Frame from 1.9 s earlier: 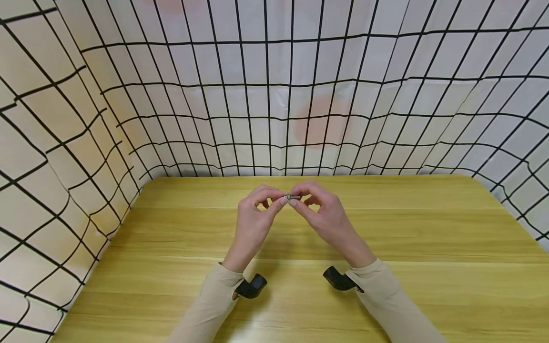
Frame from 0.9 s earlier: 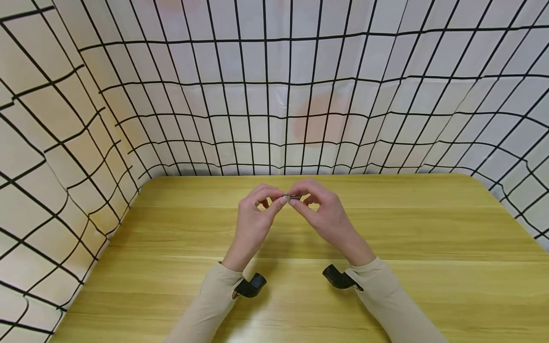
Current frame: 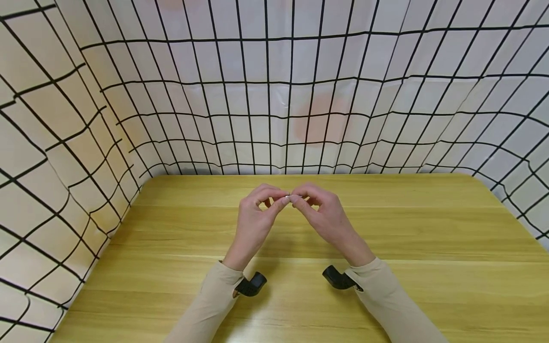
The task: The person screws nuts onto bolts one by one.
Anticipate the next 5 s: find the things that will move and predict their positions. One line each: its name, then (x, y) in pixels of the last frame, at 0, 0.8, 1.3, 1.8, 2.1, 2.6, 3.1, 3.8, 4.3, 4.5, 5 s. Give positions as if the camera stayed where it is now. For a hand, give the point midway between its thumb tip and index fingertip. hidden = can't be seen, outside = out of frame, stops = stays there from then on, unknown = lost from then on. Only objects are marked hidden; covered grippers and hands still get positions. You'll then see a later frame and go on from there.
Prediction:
small metal bolt: (290, 196) (293, 197) (293, 196) (290, 197) (288, 197) (287, 200) (287, 204) (285, 210) (285, 214) stops
small metal nut: (289, 196) (289, 197) (288, 196) (286, 197) (284, 197) (284, 200) (284, 204) (282, 210) (282, 214) stops
left hand: (300, 196) (299, 196) (297, 196) (296, 196) (295, 197) (295, 200) (295, 203) (293, 209) (292, 213) stops
right hand: (301, 199) (300, 199) (301, 198) (302, 198) (301, 198) (300, 200) (300, 204) (298, 210) (298, 214) stops

